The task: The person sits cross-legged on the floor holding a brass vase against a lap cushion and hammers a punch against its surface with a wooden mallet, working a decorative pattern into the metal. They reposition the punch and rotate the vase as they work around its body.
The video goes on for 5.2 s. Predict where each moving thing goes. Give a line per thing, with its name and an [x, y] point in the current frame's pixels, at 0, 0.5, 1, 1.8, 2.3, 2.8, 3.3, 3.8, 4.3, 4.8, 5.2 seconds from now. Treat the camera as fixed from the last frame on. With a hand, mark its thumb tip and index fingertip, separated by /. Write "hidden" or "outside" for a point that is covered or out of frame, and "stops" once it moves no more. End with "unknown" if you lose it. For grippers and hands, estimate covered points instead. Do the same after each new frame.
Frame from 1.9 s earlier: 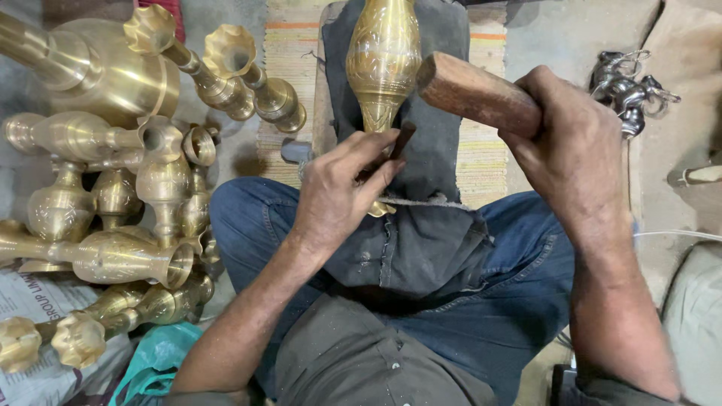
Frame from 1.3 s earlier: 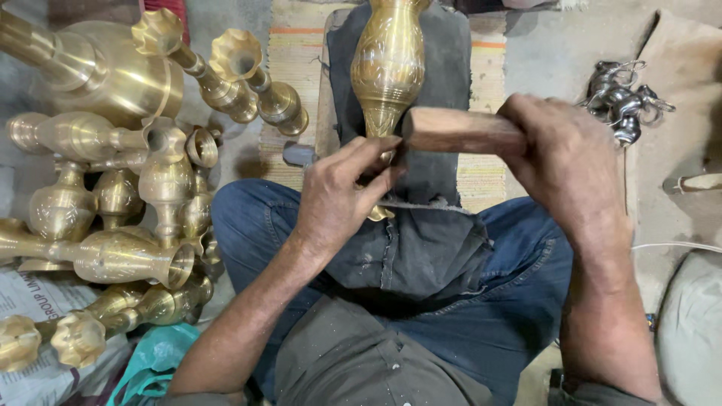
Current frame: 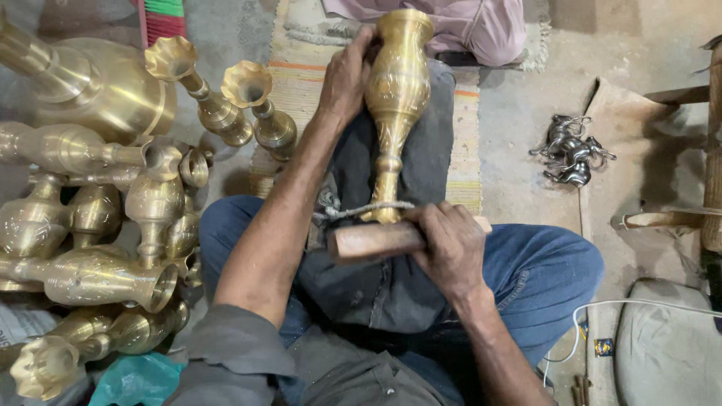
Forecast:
wooden mallet: [400, 236] [402, 243] [478, 176] [487, 119] [505, 105] [503, 110] [496, 135] [503, 107] [485, 133] [485, 125] [495, 128]
dark metal punch: [371, 51] [358, 68] [367, 145] [398, 157] [404, 161] [402, 159] [402, 162] [403, 155] [400, 157] [392, 154] [414, 161]
engraved brass vase: [396, 101] [401, 109] [420, 109] stops
left hand: [388, 22]/outside [368, 57]/[368, 53] [379, 160]/[382, 137] [407, 178]/[398, 148] [408, 180]/[401, 150] [406, 179]/[399, 146] [406, 178]/[398, 144] [407, 178]/[399, 143] [405, 176]/[398, 142] [400, 175]/[389, 145] [413, 182]/[410, 150]
right hand: [410, 237]/[411, 217] [412, 243]/[411, 223] [450, 189]/[479, 182] [479, 129]/[491, 98] [492, 125]/[511, 97] [494, 142]/[512, 118] [487, 137]/[508, 118] [485, 139]/[506, 110] [484, 137]/[506, 119] [491, 133]/[508, 114] [493, 135]/[514, 117]

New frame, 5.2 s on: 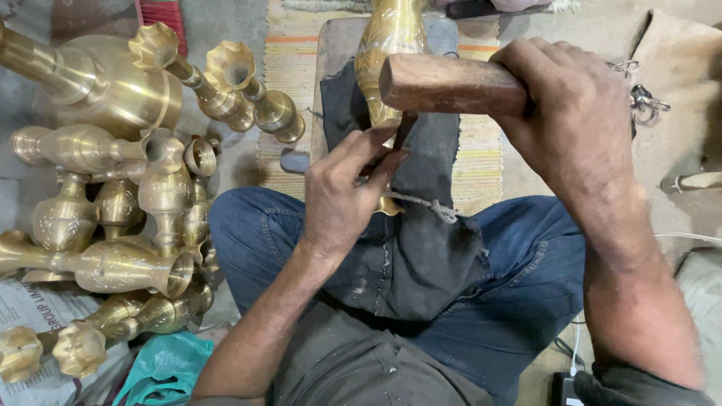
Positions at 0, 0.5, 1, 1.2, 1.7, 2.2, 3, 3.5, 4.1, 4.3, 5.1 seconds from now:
wooden mallet: [491, 88] [495, 107] [524, 44] [510, 45] [482, 93] [500, 59] [479, 91] [523, 47] [492, 77] [493, 69] [500, 70]
dark metal punch: [400, 135] [392, 141] [388, 120] stops
left hand: [402, 159]/[394, 124] [394, 155]/[383, 117] [392, 149]/[387, 112] [392, 149]/[383, 113] [394, 151]/[388, 115] [392, 151]/[391, 111] [391, 152]/[394, 111] [389, 149]/[391, 111] [388, 147]/[389, 114] [389, 151]/[393, 116] [381, 145]/[395, 109]
right hand: [490, 97]/[511, 72] [499, 113]/[514, 91] [479, 95]/[504, 56] [481, 97]/[509, 67] [482, 109]/[502, 76] [476, 102]/[494, 53] [474, 107]/[494, 73] [477, 77]/[511, 56] [492, 88]/[515, 63] [494, 86]/[516, 62] [481, 98]/[508, 71]

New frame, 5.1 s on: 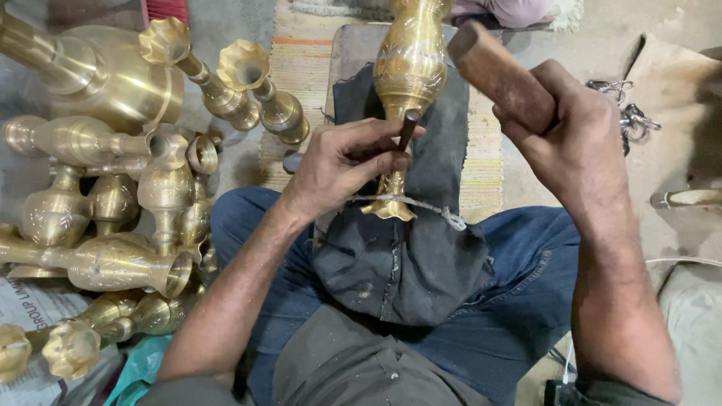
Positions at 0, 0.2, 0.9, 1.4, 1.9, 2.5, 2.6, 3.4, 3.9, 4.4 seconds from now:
wooden mallet: [517, 90] [509, 104] [516, 109] [559, 78] [521, 108] [556, 76] [538, 94] [621, 107] [572, 110] [580, 86]
dark metal punch: [405, 135] [415, 133] [422, 125] [424, 121] [423, 125] [423, 125] [423, 125] [447, 134] [407, 124] [424, 138]
left hand: [397, 155]/[413, 121] [409, 160]/[418, 126] [415, 151]/[426, 115] [414, 151]/[429, 111] [414, 152]/[429, 113] [410, 152]/[429, 113] [411, 149]/[428, 113] [436, 157]/[452, 129] [406, 149]/[424, 115] [412, 160]/[428, 125]
right hand: [496, 115]/[524, 91] [506, 130]/[525, 100] [518, 113]/[543, 94] [523, 102]/[558, 89] [528, 114]/[556, 85] [519, 110]/[552, 83] [523, 110]/[557, 93] [543, 144]/[565, 129] [541, 126]/[574, 113] [526, 113]/[552, 86]

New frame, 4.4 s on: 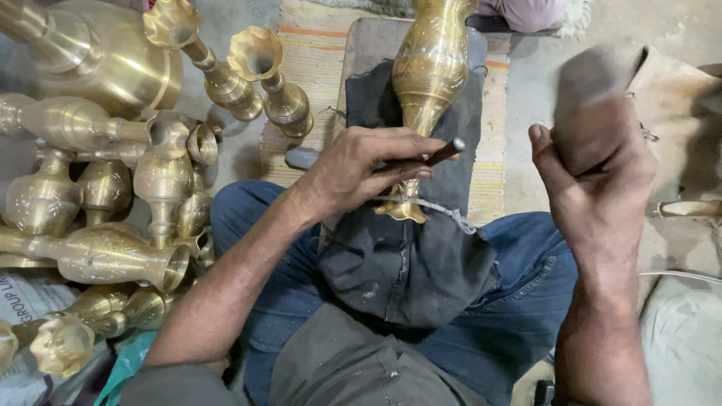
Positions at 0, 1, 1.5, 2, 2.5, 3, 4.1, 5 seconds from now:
wooden mallet: [589, 122] [422, 230] [419, 218] [415, 230] [526, 99] [518, 70] [525, 76] [542, 92]
dark metal punch: [438, 157] [361, 129] [374, 134] [364, 136] [394, 128] [402, 121] [414, 130] [434, 135]
engraved brass vase: [429, 83] [425, 86] [423, 77] [419, 80] [416, 75] stops
left hand: [425, 177]/[442, 144] [371, 139]/[368, 115] [387, 146]/[382, 121] [379, 149]/[374, 121] [410, 145]/[394, 115] [413, 144]/[399, 112] [427, 148]/[411, 115] [436, 154]/[427, 126]
right hand: [536, 141]/[564, 120] [427, 235]/[430, 206] [424, 229]/[429, 200] [423, 235]/[432, 214] [518, 119]/[540, 83] [515, 75]/[516, 30] [528, 78]/[549, 58] [538, 99]/[565, 65]

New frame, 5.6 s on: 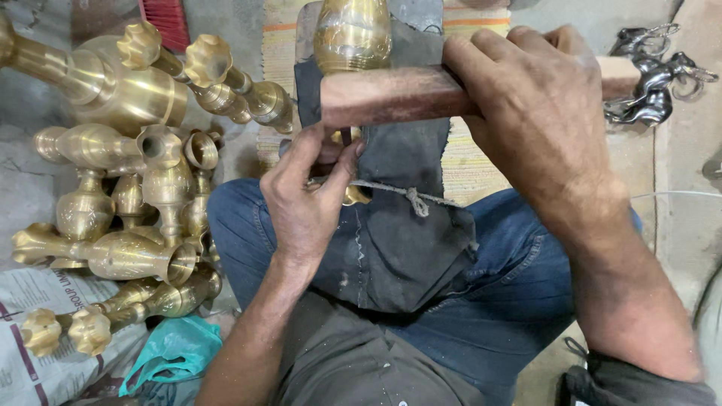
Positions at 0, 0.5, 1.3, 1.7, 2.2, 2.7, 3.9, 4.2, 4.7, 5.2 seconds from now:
wooden mallet: [457, 90] [467, 104] [488, 108] [499, 88] [516, 111] [545, 78] [357, 207] [395, 186] [482, 93] [481, 113]
dark metal punch: [346, 139] [352, 144] [367, 142] [381, 133] [389, 139] [400, 130] [279, 110] [361, 107] [379, 108] [389, 110]
left hand: [356, 150]/[334, 126] [361, 151]/[345, 122] [373, 150]/[360, 121] [383, 153]/[375, 123] [398, 151]/[392, 119] [400, 151]/[398, 117] [296, 125]/[291, 98] [360, 134]/[361, 87] [379, 134]/[381, 93] [385, 138]/[390, 102]
right hand: [452, 96]/[465, 58] [469, 101]/[484, 75] [495, 109]/[509, 84] [504, 102]/[527, 79] [516, 105]/[547, 81] [511, 110]/[546, 89] [374, 205]/[363, 182] [386, 202]/[399, 171] [470, 118]/[497, 89] [465, 116]/[488, 116]

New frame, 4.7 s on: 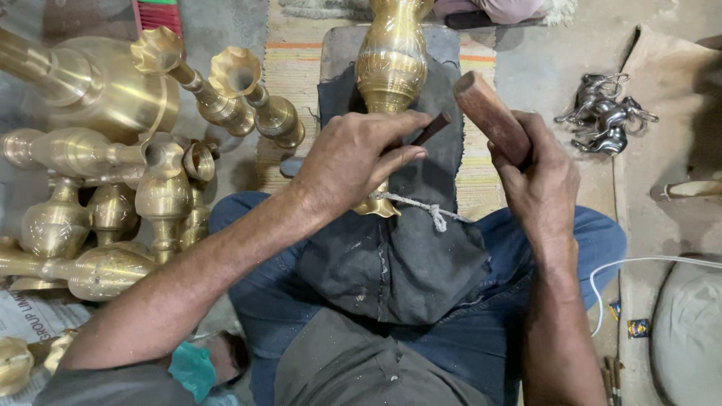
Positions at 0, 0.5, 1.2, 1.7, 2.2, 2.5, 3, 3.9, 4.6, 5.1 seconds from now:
wooden mallet: [502, 126] [495, 143] [502, 151] [546, 134] [498, 156] [548, 155] [569, 146] [550, 149] [432, 225] [404, 232]
dark metal punch: [424, 135] [431, 138] [432, 149] [426, 149] [422, 156] [421, 157] [423, 155] [426, 158] [376, 91] [419, 137]
left hand: [423, 159]/[425, 123] [427, 162]/[432, 131] [426, 169]/[433, 141] [418, 174]/[428, 141] [416, 178]/[431, 145] [414, 179]/[432, 143] [414, 178]/[432, 143] [416, 180]/[436, 147] [377, 120]/[382, 82] [416, 161]/[420, 124]
right hand: [491, 147]/[514, 124] [481, 145]/[501, 146] [479, 150]/[491, 151] [486, 155]/[509, 149] [494, 164]/[516, 148] [502, 167]/[516, 165] [505, 171]/[525, 161] [507, 172]/[520, 172] [428, 223]/[435, 204] [410, 234]/[417, 206]

